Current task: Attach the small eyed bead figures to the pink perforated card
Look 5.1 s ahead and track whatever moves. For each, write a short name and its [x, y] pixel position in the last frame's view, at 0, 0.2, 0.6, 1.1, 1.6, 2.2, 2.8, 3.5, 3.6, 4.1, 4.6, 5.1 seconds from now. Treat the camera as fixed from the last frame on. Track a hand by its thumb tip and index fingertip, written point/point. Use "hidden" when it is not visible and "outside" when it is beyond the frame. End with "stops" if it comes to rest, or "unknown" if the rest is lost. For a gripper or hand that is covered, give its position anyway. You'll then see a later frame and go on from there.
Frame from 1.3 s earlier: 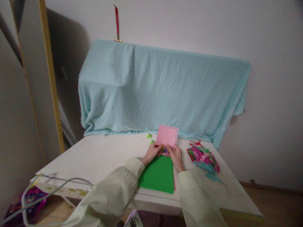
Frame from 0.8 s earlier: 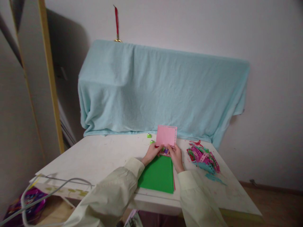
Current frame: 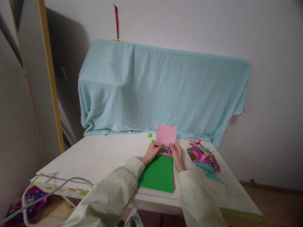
pink perforated card: [166, 136] [166, 136] [167, 136] [166, 135] [165, 135] [165, 135] [167, 135] [163, 136] [162, 137] [163, 139] [159, 139] [159, 140]

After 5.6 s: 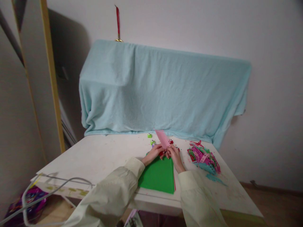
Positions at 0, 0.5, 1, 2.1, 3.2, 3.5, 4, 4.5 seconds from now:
left hand: [167, 148]/[166, 152] [167, 147]/[167, 153] [167, 148]/[166, 153] [165, 149]/[166, 150] [166, 149]/[165, 150] [164, 142]/[164, 152] stops
right hand: [167, 146]/[167, 150] [167, 146]/[167, 150] [167, 146]/[167, 150] [168, 146]/[168, 150] [170, 145]/[170, 148] [170, 145]/[169, 147] [167, 146]/[166, 146] [161, 152]/[161, 147]

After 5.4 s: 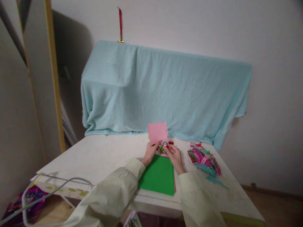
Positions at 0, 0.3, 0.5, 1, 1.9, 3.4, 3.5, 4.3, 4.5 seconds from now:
pink perforated card: [158, 132] [156, 133] [157, 132] [155, 132] [153, 132] [165, 137] [165, 138] [168, 141] [167, 141]
red eyed figure: [165, 146] [169, 145] [169, 146] [167, 145] [177, 147] [172, 150] [172, 150] hidden hidden
left hand: [161, 141]/[162, 146] [160, 141]/[163, 142] [159, 141]/[163, 143] [160, 141]/[164, 142] [157, 140]/[159, 149] [166, 146]/[166, 155] stops
right hand: [165, 148]/[166, 146] [168, 146]/[168, 144] [168, 147]/[169, 143] [167, 148]/[169, 142] [175, 145]/[177, 143] [168, 150]/[169, 149] stops

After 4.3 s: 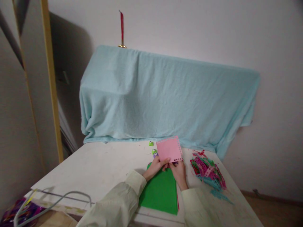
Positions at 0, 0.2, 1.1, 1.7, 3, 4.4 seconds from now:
pink perforated card: [169, 150] [169, 150] [170, 151] [166, 147] [148, 141] [163, 150]
green eyed figure: [154, 152] [154, 152] [154, 152] [154, 152] [168, 146] [174, 162]
left hand: [169, 159]/[167, 168] [169, 159]/[167, 168] [169, 160]/[166, 169] [164, 155]/[162, 164] [156, 148]/[159, 152] [160, 156]/[162, 157]
right hand: [170, 161]/[171, 159] [170, 161]/[171, 158] [171, 162]/[170, 162] [170, 161]/[169, 159] [165, 148]/[167, 144] [173, 157]/[173, 155]

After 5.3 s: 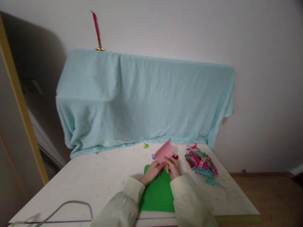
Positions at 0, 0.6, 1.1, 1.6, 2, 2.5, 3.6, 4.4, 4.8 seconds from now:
pink perforated card: [165, 152] [162, 149] [158, 147] [156, 146] [156, 147] [159, 149] [163, 150] [163, 152] [165, 154]
green eyed figure: [169, 168] [172, 164] [167, 156] [165, 154] [164, 155] [167, 153] [167, 154] [167, 157] [168, 158]
left hand: [166, 162]/[165, 170] [160, 156]/[160, 167] [159, 155]/[160, 164] [158, 155]/[158, 161] [158, 154]/[158, 162] [158, 155]/[159, 159] [159, 157]/[161, 158] [159, 158]/[159, 162] [160, 159]/[160, 162]
right hand: [165, 158]/[167, 164] [173, 155]/[170, 156] [168, 156]/[168, 152] [165, 158]/[165, 151] [164, 158]/[164, 153] [166, 157]/[167, 151] [166, 157]/[166, 155] [164, 158]/[166, 158] [165, 158]/[166, 158]

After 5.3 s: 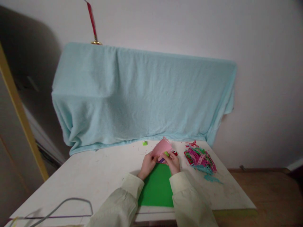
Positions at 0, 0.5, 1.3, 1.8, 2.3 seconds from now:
right hand: [164, 155]/[164, 154] [161, 156]/[163, 156] [162, 155]/[163, 154] [163, 155]/[163, 154] [172, 151]/[169, 151]

